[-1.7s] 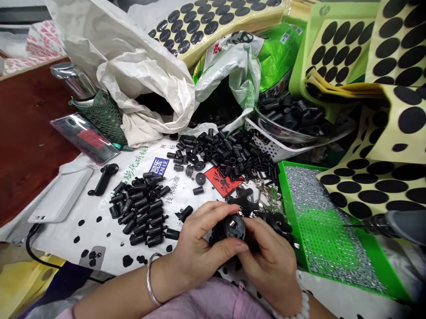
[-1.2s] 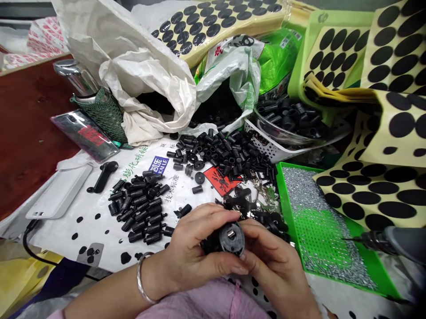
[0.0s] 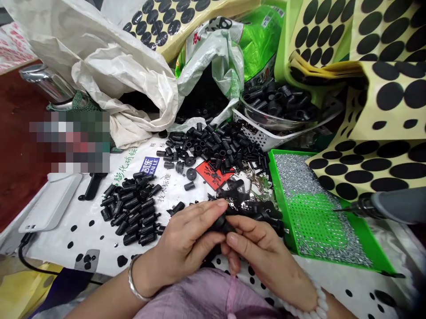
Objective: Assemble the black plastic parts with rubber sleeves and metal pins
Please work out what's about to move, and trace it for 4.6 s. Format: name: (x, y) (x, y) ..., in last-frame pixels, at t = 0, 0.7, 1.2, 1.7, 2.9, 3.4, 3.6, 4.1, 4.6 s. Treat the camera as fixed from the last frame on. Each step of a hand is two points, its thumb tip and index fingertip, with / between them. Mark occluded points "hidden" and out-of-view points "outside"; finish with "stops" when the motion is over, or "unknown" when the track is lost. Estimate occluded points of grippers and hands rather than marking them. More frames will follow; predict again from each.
black wheel-shaped assembly with pin and sleeve: (220, 222) (223, 213) (224, 216) (225, 212) (222, 230) (222, 232) (223, 235) (224, 239) (219, 214)
left hand: (217, 236)/(228, 206) (218, 223)/(226, 200) (216, 219)/(221, 198) (216, 224)/(225, 199) (242, 260)/(218, 216) (234, 261)/(225, 217) (229, 263)/(230, 217) (217, 238)/(238, 217) (210, 205)/(223, 200)
right hand: (227, 235)/(217, 228) (236, 236)/(229, 215) (232, 233)/(226, 216) (236, 221)/(228, 215) (232, 239)/(220, 221) (234, 246)/(218, 227) (232, 247)/(214, 231) (231, 242)/(215, 229) (224, 231)/(222, 213)

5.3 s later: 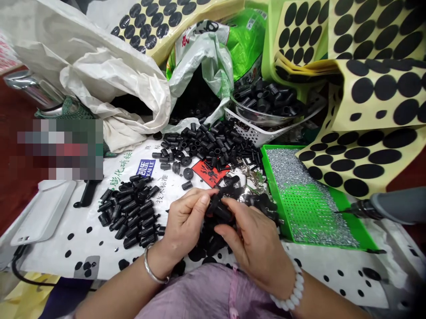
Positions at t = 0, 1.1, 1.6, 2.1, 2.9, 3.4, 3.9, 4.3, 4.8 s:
black plastic disc: hidden hidden hidden hidden (185, 158) (186, 157) (211, 197) (217, 208) (216, 212)
thin metal pin: hidden hidden hidden hidden (251, 172) (251, 183) (224, 199) (225, 214) hidden
left hand: (209, 197)/(220, 194) (154, 177)/(159, 170) (160, 182)/(163, 175) (165, 183)/(169, 177) (188, 161)/(186, 159) (190, 162)/(187, 155) (212, 204)/(217, 183) (216, 220)/(221, 198) (219, 224)/(220, 204)
right hand: (222, 220)/(221, 208) (252, 195)/(249, 183) (241, 155)/(241, 157) (244, 176)/(248, 181) (261, 176)/(255, 174) (262, 185)/(258, 182) (244, 207)/(236, 203) (243, 221)/(230, 220) (233, 219)/(221, 220)

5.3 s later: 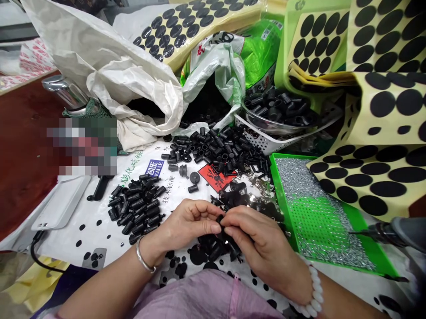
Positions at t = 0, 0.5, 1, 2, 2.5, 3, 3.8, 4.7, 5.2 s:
black plastic disc: (221, 222) (224, 229) (226, 231) (224, 234) (250, 222) (236, 227) (212, 236) (206, 231) (207, 237)
thin metal pin: hidden hidden hidden hidden (244, 217) (231, 221) (206, 228) hidden hidden
black cylindrical sleeve: (168, 232) (168, 232) (168, 232) (168, 232) (169, 232) (170, 232) (198, 225) (202, 227) (205, 239)
left hand: (224, 228)/(226, 215) (221, 239)/(230, 229) (219, 229)/(228, 233) (215, 231)/(228, 234) (179, 214)/(183, 200) (163, 237)/(169, 227) (192, 230)/(201, 221) (199, 233)/(205, 215) (202, 246)/(206, 240)
right hand: (232, 226)/(222, 228) (235, 235)/(226, 235) (226, 249)/(218, 213) (237, 243)/(229, 219) (256, 228)/(252, 221) unknown

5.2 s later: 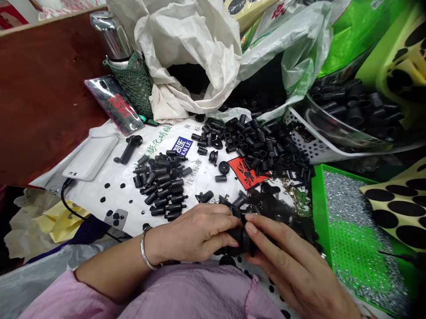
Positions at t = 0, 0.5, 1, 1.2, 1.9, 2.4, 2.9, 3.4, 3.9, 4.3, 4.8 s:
black plastic disc: (245, 236) (246, 235) (248, 238) (249, 237) (260, 248) (261, 233) (256, 214) hidden hidden hidden hidden
black cylindrical sleeve: (235, 234) (233, 235) (236, 236) (239, 233) (248, 241) (251, 230) (248, 213) hidden hidden hidden hidden
black plastic disc: (217, 144) (217, 144) (217, 144) (217, 144) (217, 144) (217, 144) (217, 144) (217, 144) (217, 144) (220, 149) (227, 158)
thin metal pin: hidden hidden hidden hidden hidden hidden hidden hidden (308, 189) (312, 207) (315, 208)
left hand: (240, 244)/(240, 237) (239, 247)/(234, 245) (241, 244)/(238, 242) (242, 241)/(243, 235) (254, 249)/(255, 243) (242, 235)/(262, 225) (242, 220)/(255, 207) (250, 229)/(259, 213) (209, 158)/(209, 153) (229, 144)/(221, 141) (232, 154)/(225, 156)
right hand: (257, 254)/(245, 229) (257, 253)/(244, 229) (254, 254)/(247, 224) (253, 253)/(253, 226) (271, 261)/(258, 228) (259, 249)/(261, 226) (300, 202)/(289, 187) (294, 189)/(289, 191) (325, 199)/(317, 192) (332, 218)/(325, 211) (337, 224)/(330, 213)

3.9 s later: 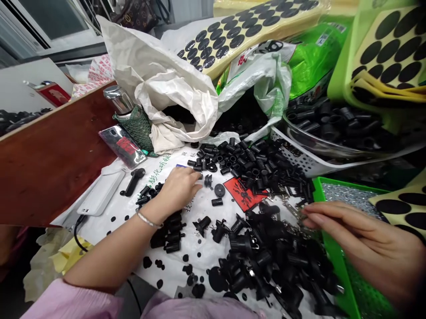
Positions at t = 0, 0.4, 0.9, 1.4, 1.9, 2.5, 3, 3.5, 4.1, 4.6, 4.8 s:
black plastic disc: (212, 167) (214, 173) (216, 183) (239, 233) (245, 248) (244, 246) (248, 256) (275, 253) (272, 250) (253, 255) (245, 259)
thin metal pin: (298, 209) (304, 229) (299, 232) (260, 246) (254, 254) (236, 241) (235, 253) (261, 245) (259, 245) (241, 250) (235, 253)
black cylindrical sleeve: (183, 198) (183, 198) (183, 198) (183, 198) (183, 198) (183, 198) (183, 198) (183, 199) (197, 207) (226, 237) (228, 246)
left hand: (202, 184)/(202, 178) (221, 167)/(214, 164) (216, 181)/(213, 182) (235, 242)/(245, 219) (243, 265)/(249, 232) (251, 272)/(248, 237) (255, 290)/(251, 247) (192, 205)/(188, 193) (201, 213)/(201, 203) (230, 244)/(235, 233) (229, 253)/(239, 239)
right hand: (316, 219)/(308, 211) (325, 241)/(318, 233) (322, 249)/(314, 237) (286, 268)/(279, 256) (265, 266)/(256, 257) (257, 251)/(253, 253) (260, 265)/(255, 259) (284, 259)/(284, 255) (283, 256)/(281, 254) (272, 272)/(263, 261) (264, 277)/(252, 267)

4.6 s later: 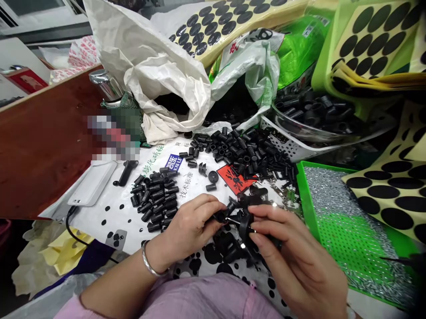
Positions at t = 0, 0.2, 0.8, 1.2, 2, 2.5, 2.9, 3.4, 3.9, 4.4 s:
black plastic disc: (244, 225) (237, 229) (230, 232) (229, 231) (234, 229) (236, 244) (240, 242) (240, 223) (239, 224) (243, 234)
black cylindrical sleeve: (220, 215) (221, 223) (222, 229) (221, 233) (223, 228) (226, 240) (230, 237) (231, 227) (230, 225) (232, 231)
left hand: (223, 220)/(228, 209) (223, 227)/(232, 214) (223, 233)/(233, 221) (225, 242)/(222, 241) (227, 234)/(232, 226) (229, 250)/(234, 246) (234, 248)/(240, 239) (234, 234)/(239, 224) (232, 230)/(237, 219) (236, 237)/(242, 230)
right hand: (260, 236)/(253, 227) (254, 240)/(243, 232) (244, 251)/(232, 229) (248, 249)/(226, 225) (246, 237)/(238, 226) (251, 260)/(240, 241) (255, 258)/(243, 232) (249, 240)/(244, 216) (249, 237)/(240, 214) (255, 237)/(244, 228)

